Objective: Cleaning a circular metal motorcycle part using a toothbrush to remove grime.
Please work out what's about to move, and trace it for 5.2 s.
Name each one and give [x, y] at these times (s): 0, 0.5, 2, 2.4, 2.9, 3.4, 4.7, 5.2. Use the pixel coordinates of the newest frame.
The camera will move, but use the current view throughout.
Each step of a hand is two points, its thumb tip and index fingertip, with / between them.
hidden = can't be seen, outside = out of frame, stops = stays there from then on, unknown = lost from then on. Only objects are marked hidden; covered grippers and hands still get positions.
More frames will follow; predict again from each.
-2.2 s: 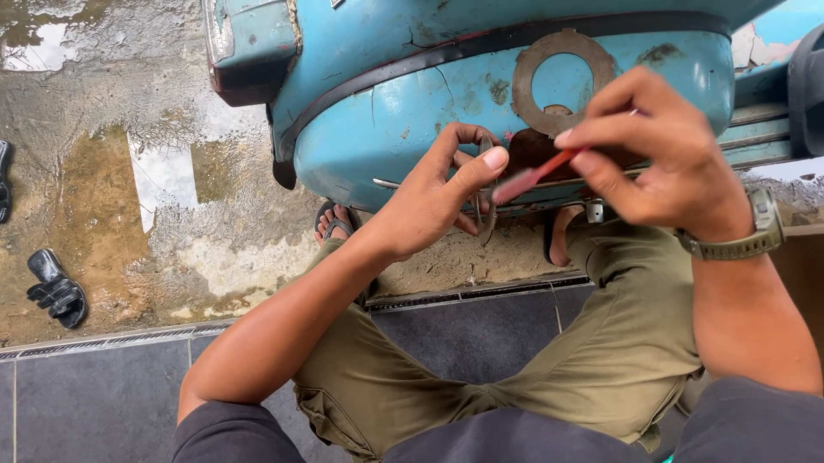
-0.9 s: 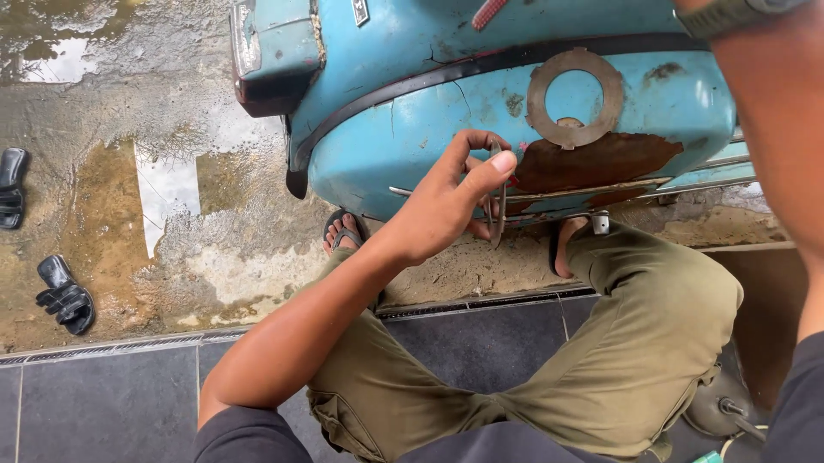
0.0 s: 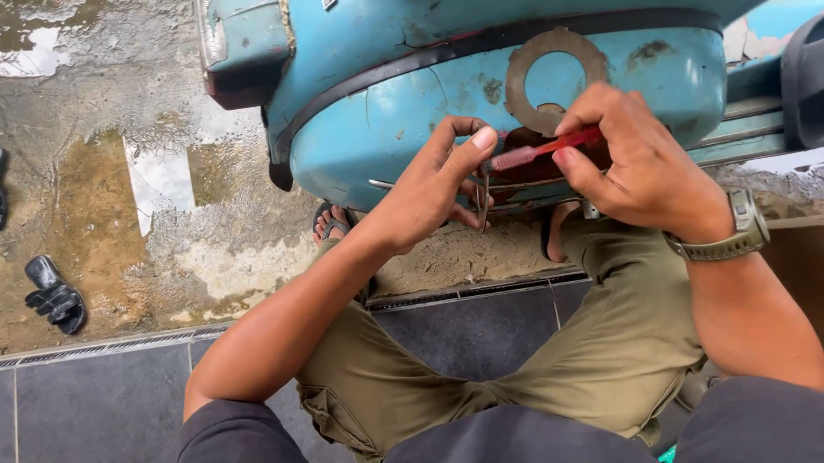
red toothbrush: [563, 143] [559, 157] [579, 144] [574, 171] [578, 161] [581, 151] [587, 141] [582, 162]
notched metal clutch ring: [483, 184] [485, 192] [502, 190] [497, 188] [498, 191] stops
left hand: [489, 135]/[490, 144] [495, 146]/[496, 156] [519, 246]/[522, 132] [516, 246]/[515, 123] [516, 247]/[525, 135] [517, 248]/[525, 134] [515, 247]/[525, 136] [519, 256]/[527, 134]
right hand: [566, 151]/[566, 128] [564, 160]/[568, 143] [588, 145]/[593, 129] [580, 174]/[579, 157] [584, 161]/[585, 146] [589, 148]/[592, 136] [602, 138]/[606, 125] [590, 160]/[590, 141]

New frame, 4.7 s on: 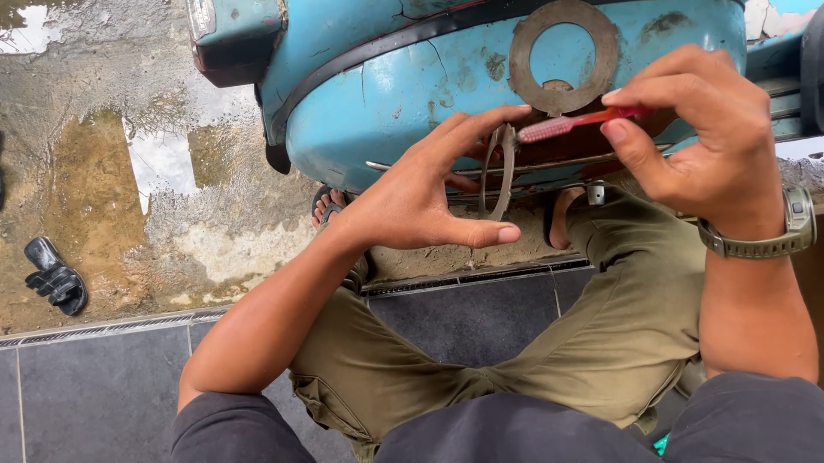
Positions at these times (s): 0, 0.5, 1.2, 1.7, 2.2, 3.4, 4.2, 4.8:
red toothbrush: [595, 118] [588, 140] [592, 144] [595, 145] [599, 140] [605, 126] [606, 126] [600, 140]
left hand: [514, 229]/[528, 111] [518, 240]/[531, 109] [518, 236]/[517, 103] [518, 234]/[516, 99] [517, 233]/[513, 97] stops
right hand: [610, 115]/[616, 101] [597, 139]/[598, 118] [602, 141]/[604, 124] [606, 140]/[611, 123] [613, 133]/[617, 115] [625, 118]/[632, 105] [626, 118]/[634, 105] [612, 136]/[617, 118]

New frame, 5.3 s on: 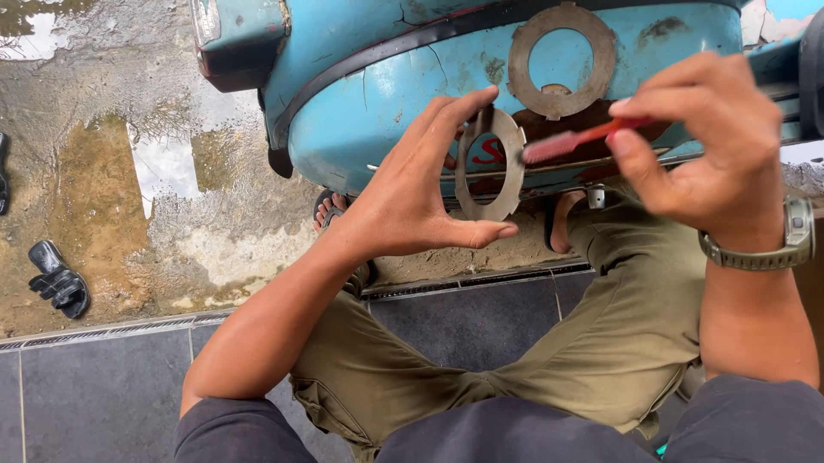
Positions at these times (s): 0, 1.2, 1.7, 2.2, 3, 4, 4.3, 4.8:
red toothbrush: [599, 131] [588, 143] [582, 145] [583, 144] [587, 138] [600, 127] [591, 134] [598, 130]
notched metal clutch ring: [491, 165] [485, 158] [484, 153] [483, 151] [481, 148] [478, 155] [476, 166] [484, 155]
left hand: [515, 230]/[496, 91] [509, 218]/[488, 83] [508, 205]/[490, 77] [509, 206]/[491, 80] [510, 202]/[486, 75] [509, 211]/[489, 84] [502, 222]/[489, 97] [511, 212]/[493, 90]
right hand: [614, 126]/[624, 113] [603, 136]/[612, 120] [596, 138]/[605, 125] [598, 139]/[605, 125] [601, 132]/[608, 121] [614, 129]/[624, 104] [603, 131]/[611, 113] [612, 126]/[619, 109]

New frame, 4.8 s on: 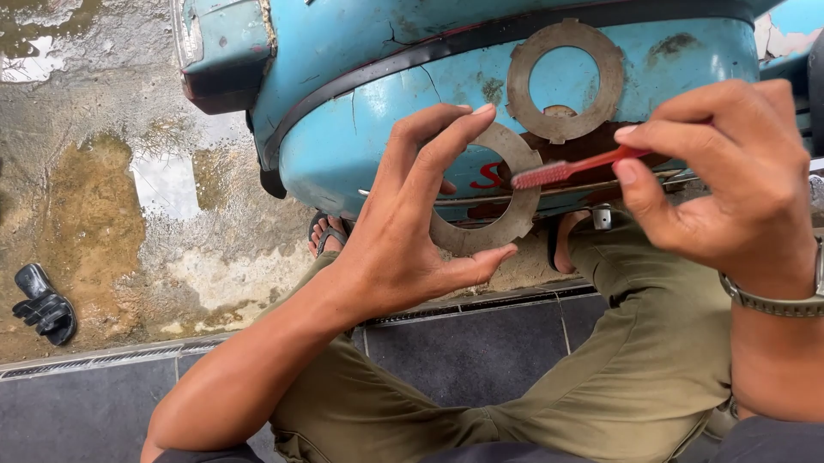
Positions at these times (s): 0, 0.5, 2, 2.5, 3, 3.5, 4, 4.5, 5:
red toothbrush: [605, 158] [607, 166] [611, 168] [613, 163] [614, 161] [612, 169] [607, 181] [610, 174] [619, 163]
right hand: [621, 154]/[628, 135] [621, 163]/[627, 144] [627, 159]/[633, 142] [631, 153]/[634, 136] [635, 156]/[638, 136] [626, 164]/[630, 145] [618, 175]/[621, 159] [619, 168]/[623, 152] [635, 154]/[638, 136]

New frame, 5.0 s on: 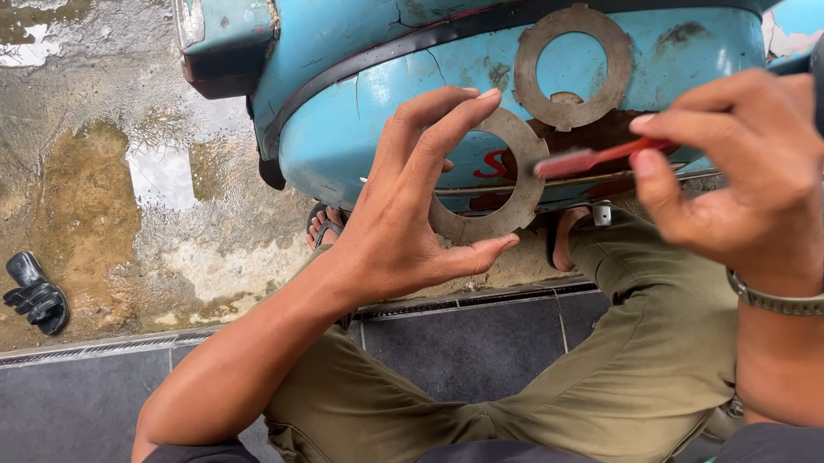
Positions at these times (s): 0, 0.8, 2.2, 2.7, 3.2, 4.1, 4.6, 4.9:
right hand: [643, 140]/[645, 123] [649, 136]/[644, 118] [643, 144]/[631, 117] [651, 138]/[634, 110] [640, 147]/[625, 114] stops

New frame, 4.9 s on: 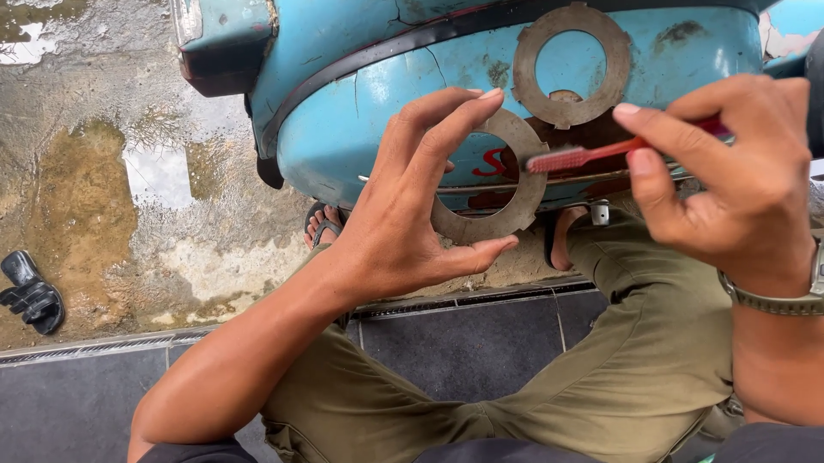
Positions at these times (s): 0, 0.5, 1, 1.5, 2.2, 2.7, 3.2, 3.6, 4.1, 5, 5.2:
red toothbrush: [621, 148] [607, 164] [599, 175] [602, 169] [611, 158] [600, 170] [602, 167] [607, 162] [597, 175] stops
right hand: [640, 144]/[625, 111] [622, 164]/[605, 131] [615, 174]/[595, 142] [617, 168]/[600, 135] [627, 158]/[613, 121] [613, 168]/[596, 138] [618, 165]/[600, 131] [624, 162]/[608, 127] [613, 173]/[594, 141] [619, 167]/[600, 133] [614, 171]/[595, 138]

